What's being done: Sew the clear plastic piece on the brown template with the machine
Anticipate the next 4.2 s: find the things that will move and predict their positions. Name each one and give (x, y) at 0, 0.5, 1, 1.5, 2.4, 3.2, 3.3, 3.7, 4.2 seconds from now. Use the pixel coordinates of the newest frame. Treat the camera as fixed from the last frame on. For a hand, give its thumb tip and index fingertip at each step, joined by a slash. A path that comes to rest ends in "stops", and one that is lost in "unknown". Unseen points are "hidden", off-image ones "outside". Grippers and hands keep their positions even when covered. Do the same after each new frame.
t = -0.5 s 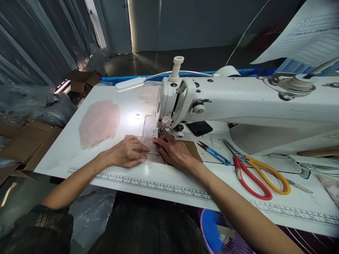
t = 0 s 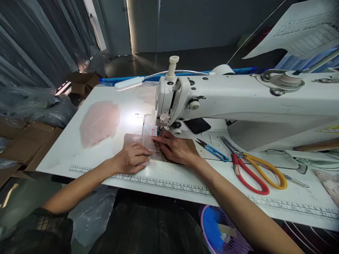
left hand: (147, 163)/(149, 162) (145, 158)/(144, 159) (146, 158)/(147, 157) (147, 159)/(148, 158) (146, 160)/(149, 143) (146, 155)/(147, 143) (147, 156)/(149, 141) (150, 154)/(150, 143) (150, 155)/(149, 142)
right hand: (160, 144)/(152, 138) (159, 145)/(153, 138) (163, 146)/(153, 141) (162, 147)/(153, 144) (163, 154)/(151, 151) stops

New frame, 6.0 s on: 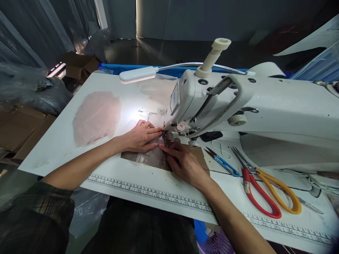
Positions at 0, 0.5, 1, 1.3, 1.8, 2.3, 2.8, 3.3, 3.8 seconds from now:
left hand: (158, 144)/(163, 135) (157, 144)/(161, 134) (151, 159)/(150, 161) (152, 161)/(153, 162) (152, 161)/(152, 162) (153, 161)/(153, 161) (153, 160)/(153, 160) (154, 159)/(151, 160) (154, 165)/(152, 157)

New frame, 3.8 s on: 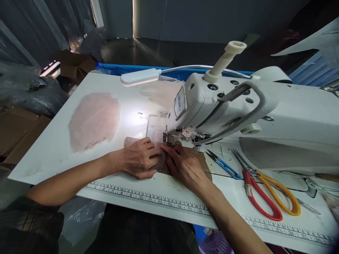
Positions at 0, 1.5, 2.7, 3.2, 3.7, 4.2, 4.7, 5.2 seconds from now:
left hand: (156, 170)/(153, 162) (160, 159)/(160, 157) (159, 163)/(159, 158) (159, 149)/(162, 149) (160, 154)/(161, 155) (157, 165)/(160, 157) (159, 160)/(159, 158) (162, 154)/(162, 154)
right hand: (169, 155)/(162, 147) (172, 155)/(164, 145) (171, 157)/(162, 149) (176, 155)/(164, 147) (171, 162)/(159, 156) (175, 156)/(164, 146) (175, 157)/(164, 150) (172, 162)/(161, 157)

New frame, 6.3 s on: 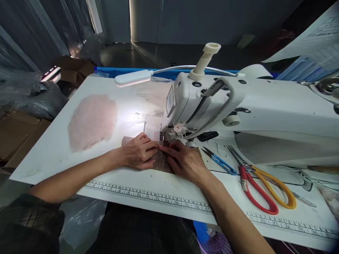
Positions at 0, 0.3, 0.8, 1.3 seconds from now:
translucent pinkish sheer piece: (155, 140) (156, 137) (155, 134) (154, 132)
left hand: (155, 159)/(157, 152) (154, 156)/(156, 148) (156, 155)/(157, 141) (156, 153)/(157, 139)
right hand: (169, 155)/(160, 148) (169, 154)/(161, 144) (171, 151)/(162, 143) (173, 141)/(176, 148)

